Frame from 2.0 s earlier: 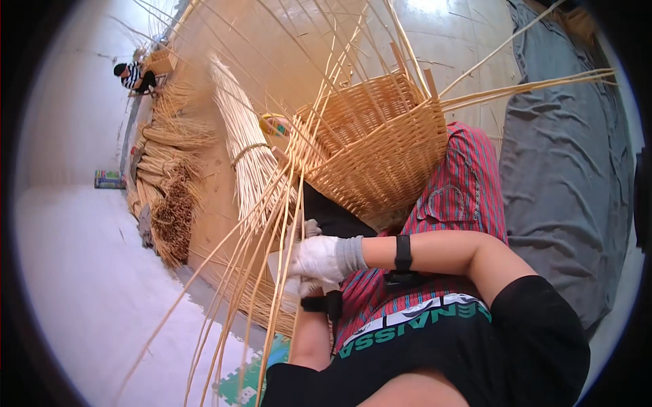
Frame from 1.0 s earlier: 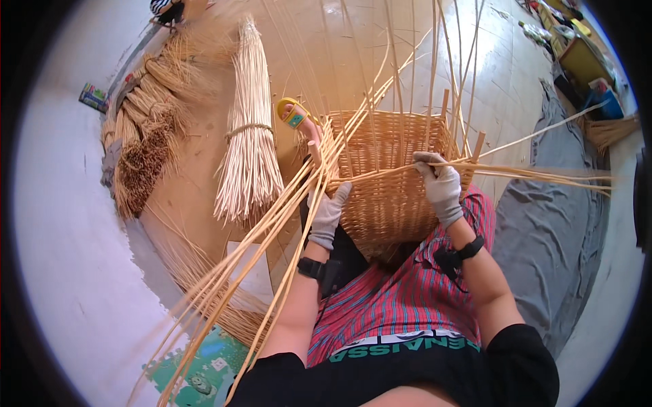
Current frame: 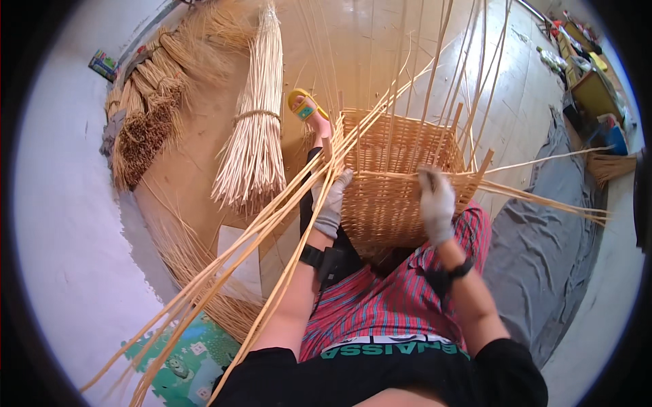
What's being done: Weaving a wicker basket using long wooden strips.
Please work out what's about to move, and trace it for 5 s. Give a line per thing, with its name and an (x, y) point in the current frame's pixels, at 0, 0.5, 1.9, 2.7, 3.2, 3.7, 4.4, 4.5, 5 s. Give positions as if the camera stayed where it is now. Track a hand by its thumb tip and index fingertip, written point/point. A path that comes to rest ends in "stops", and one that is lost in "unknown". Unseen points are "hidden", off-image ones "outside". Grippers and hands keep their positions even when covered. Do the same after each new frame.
left hand: (347, 171)/(340, 161) (353, 173)/(341, 170) (422, 155)/(411, 146) (356, 195)/(341, 186) (331, 200)/(320, 181) (324, 203)/(315, 183) (325, 203)/(307, 180) (332, 199)/(315, 179) (364, 158)/(362, 169)
right hand: (422, 176)/(421, 167) (377, 190)/(360, 151) (498, 188)/(498, 187) (444, 183)/(463, 152) (336, 120)/(367, 122) (343, 116)/(362, 107) (376, 165)/(361, 167) (385, 178)/(369, 182) (427, 177)/(433, 174)

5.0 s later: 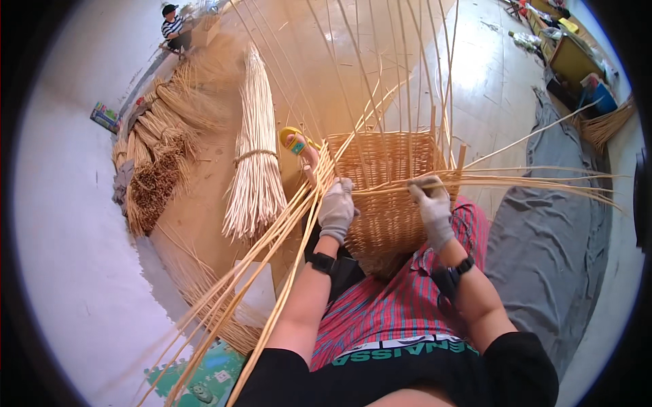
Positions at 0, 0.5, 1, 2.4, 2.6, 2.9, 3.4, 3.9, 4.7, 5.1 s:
partly woven wicker basket: (387, 193) (400, 187) (386, 188) (387, 193) (377, 198) (383, 196) (378, 195) (378, 201) (384, 198) (375, 195)
left hand: (350, 176)/(351, 187) (359, 178)/(356, 192) (368, 171)/(351, 182) (400, 172)/(395, 178) (401, 161)/(386, 165) (385, 150)/(371, 147) (434, 170)/(430, 177) (285, 217)/(289, 218) (305, 236)/(285, 194) (268, 216)/(273, 203)
right hand: (412, 182)/(417, 179) (353, 131)/(346, 107) (421, 170)/(419, 167) (463, 166)/(463, 155) (458, 167)/(456, 162) (473, 166)/(474, 163) (475, 103)/(492, 79) (402, 190)/(393, 175) (309, 324)/(313, 314) (414, 179)/(402, 206)

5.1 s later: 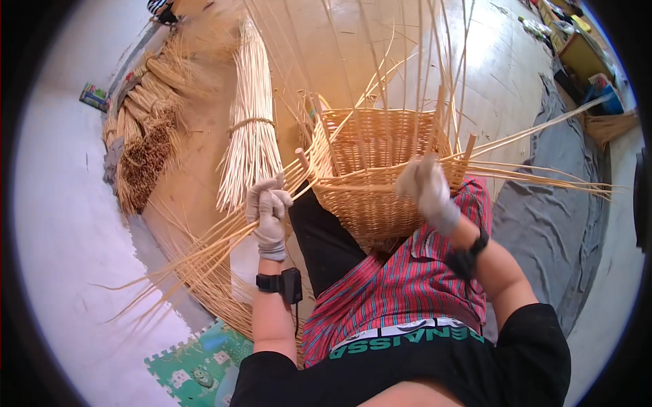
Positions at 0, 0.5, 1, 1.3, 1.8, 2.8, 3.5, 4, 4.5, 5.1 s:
left hand: (266, 195)/(271, 181) (343, 175)/(320, 159) (343, 169)/(326, 160) (338, 161)/(322, 156) (324, 189)/(312, 184) (391, 137)/(363, 140) (425, 152)/(416, 163) (317, 180)/(308, 177) (303, 203)/(294, 191) (351, 156)/(351, 151)
right hand: (427, 162)/(411, 188) (412, 155)/(412, 151) (367, 140)/(361, 129) (335, 89)/(342, 59) (436, 160)/(438, 159) (450, 153)/(446, 149) (480, 177)/(480, 166) (438, 154)/(437, 148) (325, 247)/(297, 247) (359, 109)/(352, 89)

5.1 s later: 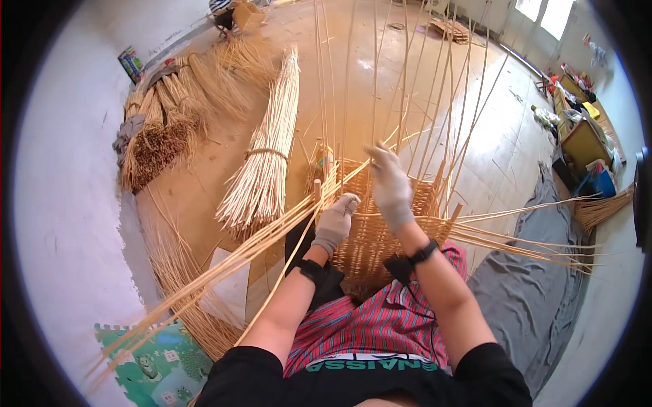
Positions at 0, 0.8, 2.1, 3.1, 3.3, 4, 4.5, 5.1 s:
left hand: (355, 202)/(356, 198) (383, 191)/(372, 188) (438, 225)/(445, 199) (482, 204)/(483, 183) (341, 231)/(339, 227) (307, 245)/(298, 228) (293, 240)/(306, 233) (337, 203)/(319, 178)
right hand: (374, 163)/(373, 145) (441, 228)/(441, 224) (498, 210)/(501, 201) (454, 209)/(455, 208) (454, 210)/(459, 204) (281, 317)/(278, 302) (410, 209)/(399, 211) (341, 140)/(338, 123)

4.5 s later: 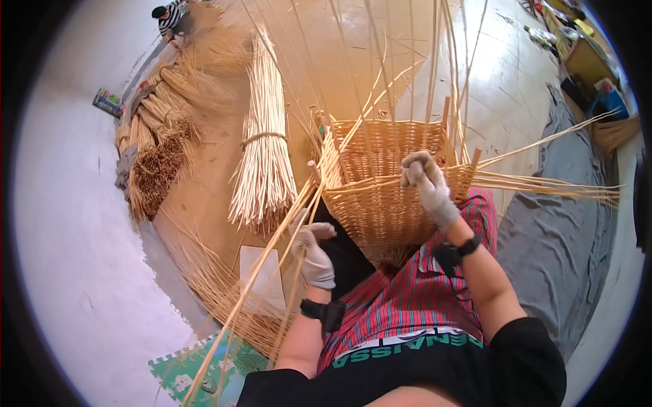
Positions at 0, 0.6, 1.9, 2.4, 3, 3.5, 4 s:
left hand: (302, 232)/(315, 218) (338, 178)/(313, 155) (393, 168)/(385, 157) (426, 163)/(415, 172) (334, 207)/(317, 188) (328, 206)/(313, 197) (336, 204)/(325, 193)
right hand: (419, 166)/(407, 170) (320, 111)/(310, 94) (478, 186)/(479, 180) (491, 193)/(490, 186) (327, 123)/(359, 126) (312, 123)/(312, 121) (415, 162)/(400, 170)

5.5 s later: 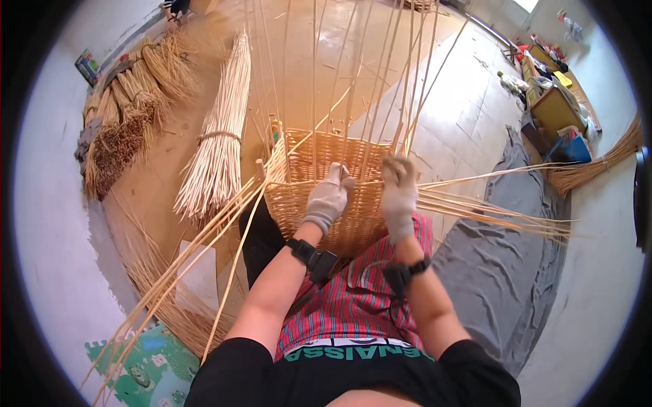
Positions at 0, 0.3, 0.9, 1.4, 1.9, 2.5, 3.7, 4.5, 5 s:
left hand: (346, 180)/(338, 178) (354, 184)/(349, 171) (349, 210)/(349, 193) (254, 226)/(253, 215) (267, 203)/(263, 184) (258, 189)/(253, 172) (288, 183)/(279, 168) (311, 186)/(309, 178) (326, 175)/(318, 177)
right hand: (386, 169)/(395, 157) (418, 187)/(421, 183) (425, 175)/(429, 165) (242, 306)/(235, 290) (246, 234)/(243, 226) (243, 221)/(233, 200) (342, 164)/(344, 158) (380, 193)/(385, 189) (400, 192)/(396, 186)

